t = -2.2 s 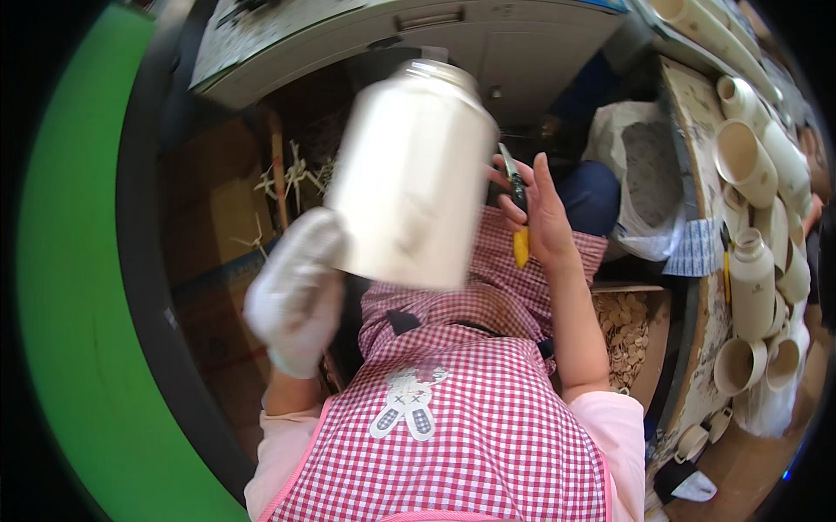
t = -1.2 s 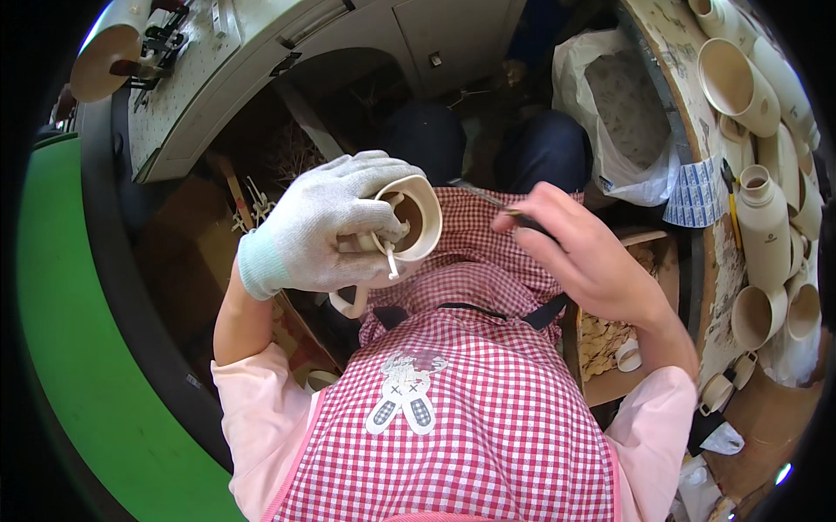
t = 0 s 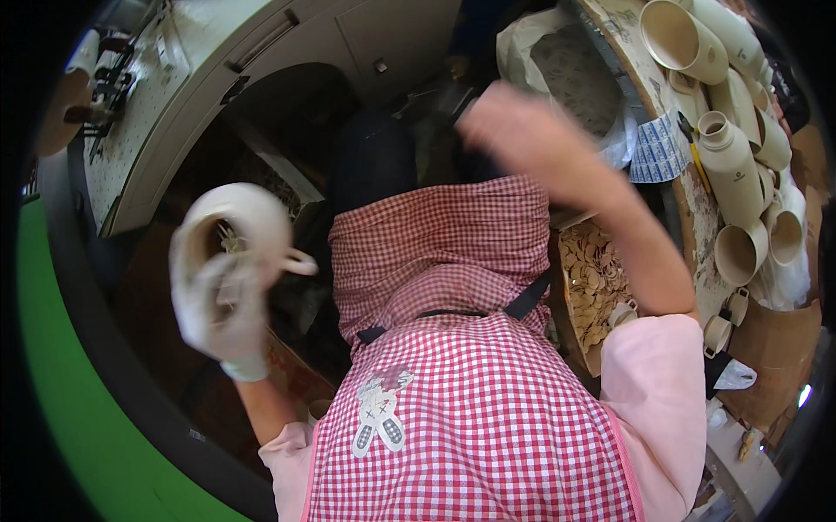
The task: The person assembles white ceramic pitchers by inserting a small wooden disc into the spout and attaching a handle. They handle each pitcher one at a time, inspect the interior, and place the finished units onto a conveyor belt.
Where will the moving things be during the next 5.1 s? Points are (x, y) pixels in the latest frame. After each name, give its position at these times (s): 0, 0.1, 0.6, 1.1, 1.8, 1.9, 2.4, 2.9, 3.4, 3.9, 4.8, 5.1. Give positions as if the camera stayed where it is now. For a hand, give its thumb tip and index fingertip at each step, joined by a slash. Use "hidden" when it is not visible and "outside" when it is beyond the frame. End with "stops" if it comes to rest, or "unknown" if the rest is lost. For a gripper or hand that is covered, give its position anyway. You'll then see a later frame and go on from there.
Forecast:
cream pitcher with handle: (238, 241) (209, 239) (216, 239) (333, 152) (345, 191) (343, 190) (345, 188) (417, 150) (334, 189) (276, 223) (401, 155) (422, 155)
yellow-handled knife: (460, 107) (500, 83) (625, 27) stops
left hand: (253, 258)/(231, 247) (176, 242)/(139, 234) (146, 296)/(144, 285) (393, 220)/(260, 119) (421, 246)/(354, 164) (420, 248)/(349, 166) (420, 250)/(355, 173) (299, 216)/(325, 216) (306, 254)/(311, 203) (236, 281)/(240, 249) (366, 206)/(374, 183) (373, 188)/(396, 171)
right hand: (491, 140)/(473, 127) (588, 35)/(586, 20) (547, 72)/(549, 71) (547, 59)/(538, 40) (417, 236)/(398, 220) (413, 240)/(390, 222) (421, 240)/(391, 224) (521, 46)/(501, 70) unknown

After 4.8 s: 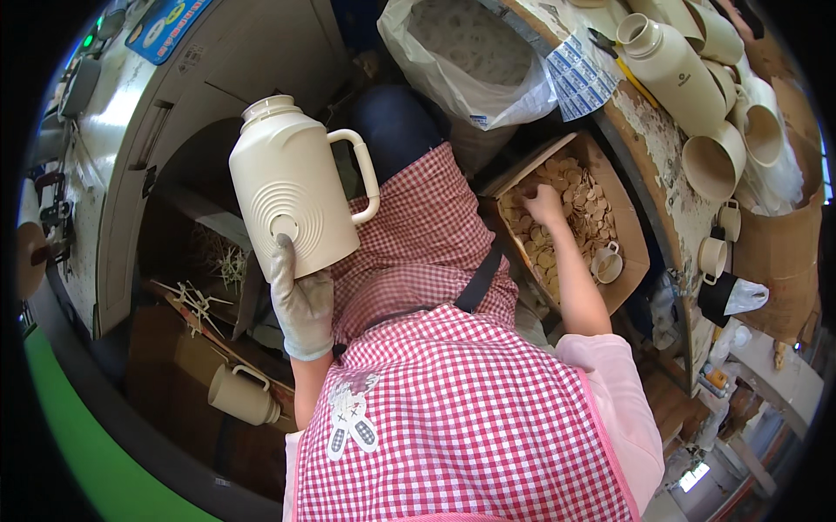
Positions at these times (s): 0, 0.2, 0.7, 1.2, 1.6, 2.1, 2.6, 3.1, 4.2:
cream pitcher with handle: (293, 189) (312, 180) (308, 184) (302, 186) (296, 187) (277, 200) (269, 196) (260, 184) (284, 199)
small wooden disc: hidden (536, 183) (326, 210) (326, 221) (342, 222) (310, 233) (279, 233) (239, 220) (286, 192)
left hand: (274, 249)/(280, 223) (275, 231)/(296, 204) (306, 237)/(323, 208) (322, 243)/(326, 217) (334, 233)/(325, 214) (291, 241)/(285, 218) (288, 236)/(270, 219) (250, 229)/(245, 211) (266, 218)/(286, 194)
right hand: (515, 197)/(523, 194) (536, 184)/(537, 182) (329, 211)/(321, 191) (331, 222)/(344, 220) (337, 214)/(355, 221) (310, 223)/(338, 210) (294, 219)/(320, 213) outside (345, 204)/(286, 189)

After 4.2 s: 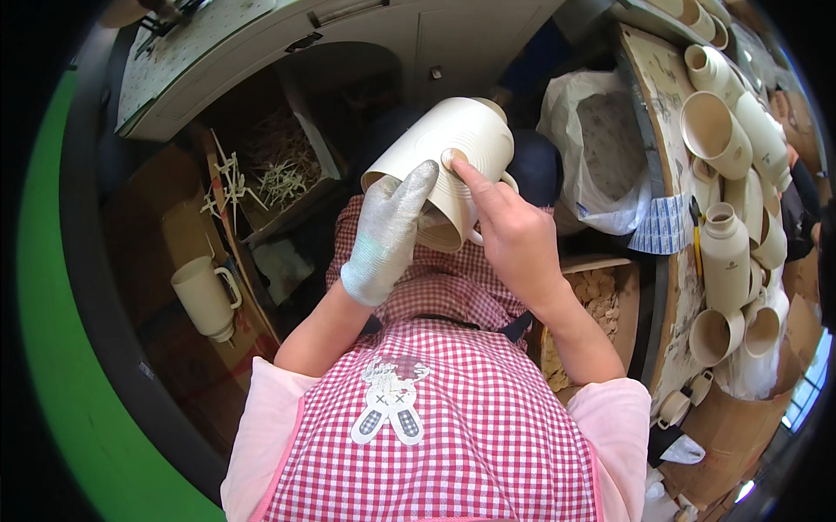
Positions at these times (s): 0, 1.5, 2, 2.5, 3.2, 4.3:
cream pitcher with handle: (444, 163) (473, 194) (388, 133) (286, 140) outside hidden
yellow-handled knife: hidden (553, 150) (670, 97) stops
small wooden disc: (452, 159) (448, 230) (368, 175) (291, 208) hidden hidden
left hand: (425, 166)/(441, 160) (425, 165)/(431, 168) (291, 161)/(317, 136) (183, 218)/(161, 186) unknown
right hand: (486, 205)/(460, 158) (534, 68)/(524, 84) (624, 63)/(636, 51) outside/(224, 5) outside (660, 170)/(630, 161)

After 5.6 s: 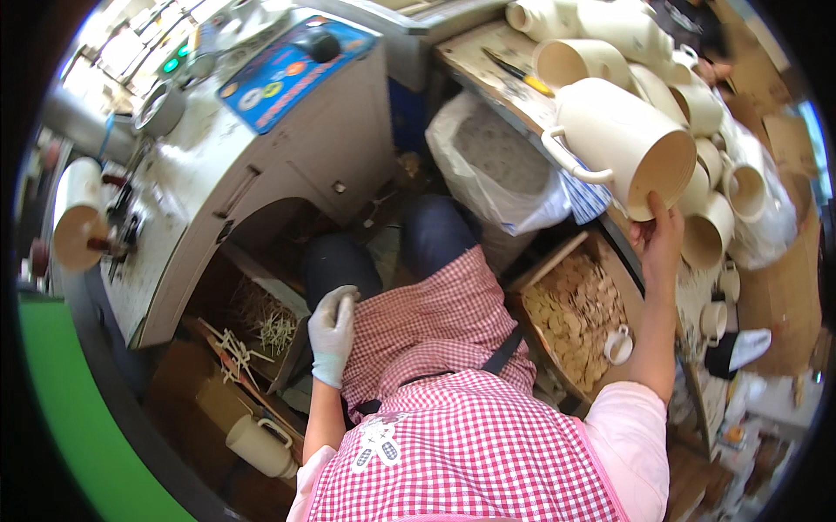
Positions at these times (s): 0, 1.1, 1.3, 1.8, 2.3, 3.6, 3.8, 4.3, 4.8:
cream pitcher with handle: (620, 144) (404, 271) (191, 183) (169, 127) (169, 117) stops
left hand: (347, 298)/(352, 291) (279, 251)/(299, 226) (124, 184)/(126, 185) (111, 142)/(108, 130) (144, 42)/(136, 30) outside outside outside outside
right hand: (660, 192)/(647, 196) (490, 273)/(470, 238) (467, 159)/(454, 128) outside outside outside outside outside outside

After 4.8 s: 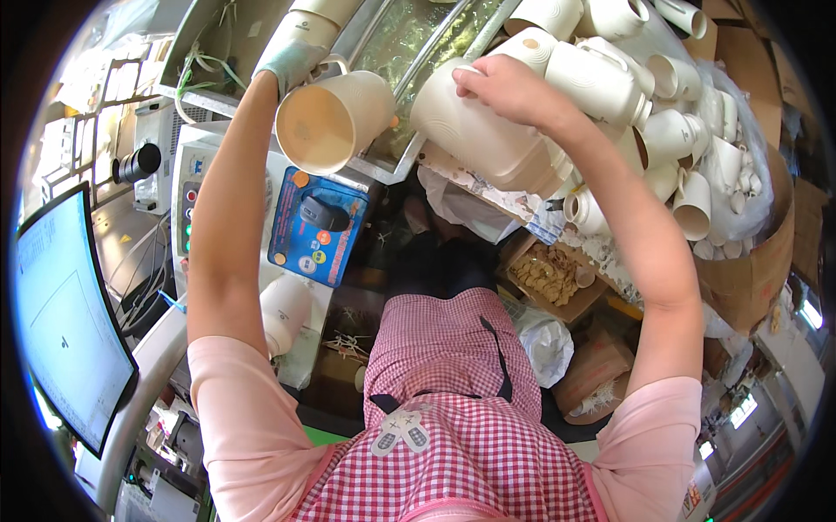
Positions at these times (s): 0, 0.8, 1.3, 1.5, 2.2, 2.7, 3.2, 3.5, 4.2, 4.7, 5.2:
cream pitcher with handle: (334, 120) (281, 125) (286, 126) (296, 125) (532, 245) (447, 189) (427, 210) (440, 195) (476, 152) stops
cream pitcher with handle: (490, 130) (402, 123) (414, 165) (479, 138) (610, 265) (620, 264) stops
yellow-handled knife: (481, 159) (481, 159) (481, 159) (481, 159) (481, 159) (481, 159) (474, 137) (498, 186) (542, 246) (530, 249) (555, 278)
left hand: (329, 45)/(318, 64) (318, 176)/(308, 168) (310, 183)/(305, 178) (311, 181)/(308, 179) (485, 279)/(486, 268) (437, 242)/(433, 232) (431, 261)/(422, 249) (438, 244)/(433, 235) (463, 199)/(456, 187) (460, 201)/(447, 182) (460, 204)/(445, 181)
right hand: (454, 75)/(463, 96) (446, 172)/(443, 158) (454, 183)/(457, 163) (486, 179)/(479, 169) (577, 273)/(571, 262) (554, 270)/(549, 267) (472, 157)/(474, 152) (494, 192)/(494, 184) (541, 216)/(532, 222) (517, 229)/(514, 232) (534, 262)/(546, 273)

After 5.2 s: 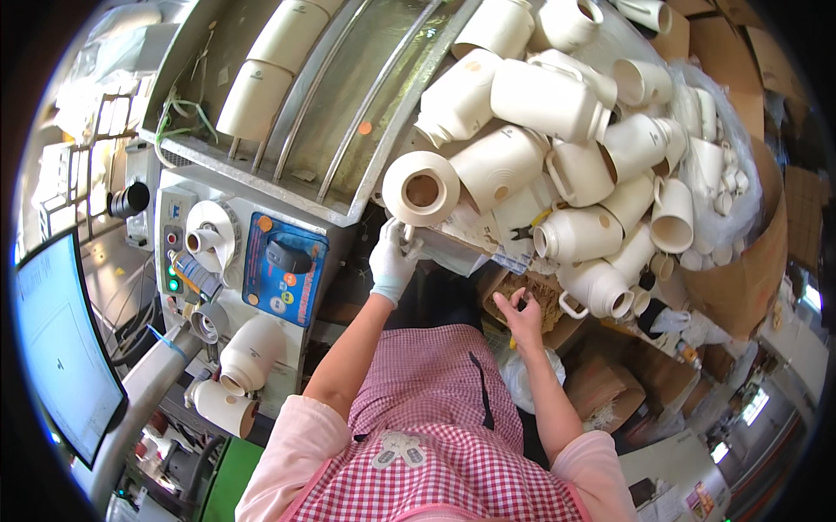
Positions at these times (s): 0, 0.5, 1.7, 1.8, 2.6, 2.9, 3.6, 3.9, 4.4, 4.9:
cream pitcher with handle: (421, 189) (418, 187) (421, 187) (421, 187) (421, 187) (421, 187) (291, 132) (305, 143) (328, 149) (315, 145)
cream pitcher with handle: (596, 287) (596, 287) (591, 282) (592, 283) (602, 305) (562, 137) (540, 144) (539, 202) (513, 230) (499, 220)
yellow-handled knife: (520, 311) (561, 354) (563, 323) (563, 324) (582, 377) (592, 275) (560, 260) (558, 293) (529, 308) (524, 297)
left hand: (418, 241)/(401, 219) (408, 236)/(389, 219) (409, 259)/(392, 240) (408, 259)/(392, 240) (424, 252)/(401, 232) (421, 233)/(410, 223) (247, 160)/(251, 147) (277, 119)/(283, 111) (316, 109)/(316, 99) (300, 108)/(295, 118)
right hand: (499, 295)/(512, 305) (569, 325)/(570, 334) (575, 297)/(572, 300) (575, 297)/(571, 300) (595, 343)/(592, 338) (598, 216)/(587, 209) (561, 217)/(548, 213) (556, 267)/(554, 257) (530, 292)/(527, 287) (520, 282)/(517, 278)

